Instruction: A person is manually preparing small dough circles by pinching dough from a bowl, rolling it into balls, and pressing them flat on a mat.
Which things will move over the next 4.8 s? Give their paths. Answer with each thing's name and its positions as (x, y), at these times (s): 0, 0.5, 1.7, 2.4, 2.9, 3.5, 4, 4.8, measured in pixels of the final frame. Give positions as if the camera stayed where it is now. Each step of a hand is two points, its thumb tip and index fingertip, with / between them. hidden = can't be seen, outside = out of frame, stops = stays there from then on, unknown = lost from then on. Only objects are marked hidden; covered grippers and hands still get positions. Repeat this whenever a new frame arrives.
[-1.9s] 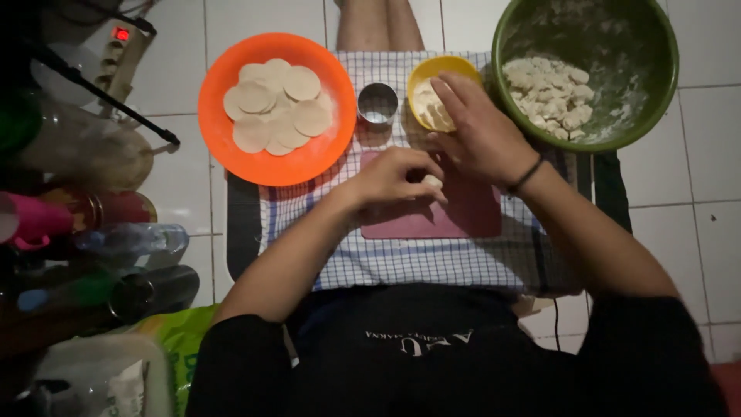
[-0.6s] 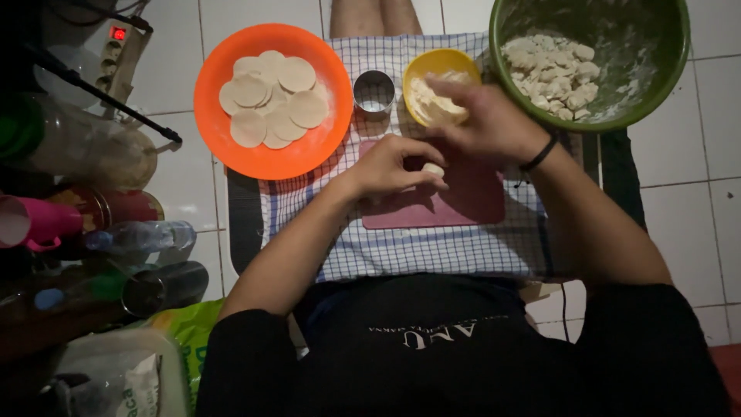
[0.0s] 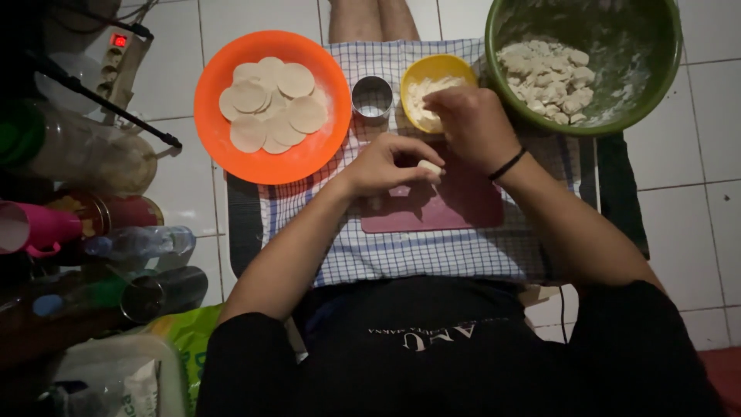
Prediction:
small white dough ball: (430, 169) (432, 167) hidden hidden (428, 169) (417, 185) (408, 198) (427, 168)
left hand: (430, 179)/(439, 166) (427, 178)/(441, 163) (424, 131)/(442, 103) (442, 136)/(452, 118) (408, 155)/(415, 155) (411, 145)/(422, 136) (419, 143)/(421, 130) (429, 150)/(443, 137)
right hand: (439, 109)/(429, 101) (448, 112)/(431, 101) (431, 188)/(418, 192) (432, 183)/(421, 175) (418, 184)/(409, 157) (411, 192)/(404, 192) (409, 203)/(397, 196) (423, 176)/(413, 168)

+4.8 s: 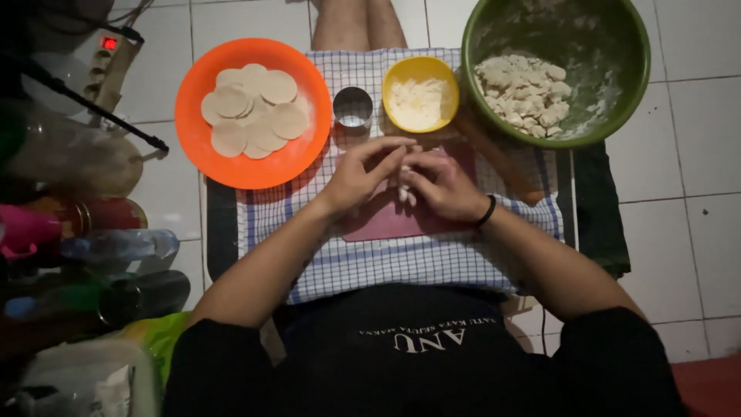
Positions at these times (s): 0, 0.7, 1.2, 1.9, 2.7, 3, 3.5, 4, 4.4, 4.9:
left hand: (406, 154)/(420, 142) (396, 147)/(410, 148) (395, 149)/(409, 153) (407, 157)/(421, 159) (396, 146)/(410, 148) (398, 146)/(415, 151) (393, 145)/(408, 149) (393, 144)/(408, 151) (395, 147)/(410, 152) (389, 140)/(412, 151)
right hand: (401, 181)/(392, 173) (402, 178)/(390, 184) (396, 191)/(385, 183) (403, 179)/(390, 177) (401, 183)/(390, 180) (391, 200)/(384, 171) (405, 179)/(393, 184) (405, 173)/(395, 186) (396, 186)/(388, 189) (399, 184)/(376, 171)

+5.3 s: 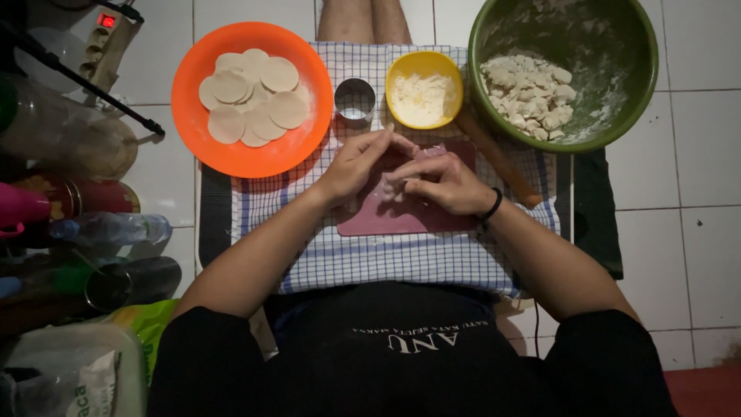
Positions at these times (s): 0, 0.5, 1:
small white dough ball: (395, 181) (404, 173) (408, 171)
right hand: (402, 189)/(388, 181) (403, 185)/(385, 165) (399, 175)/(382, 161)

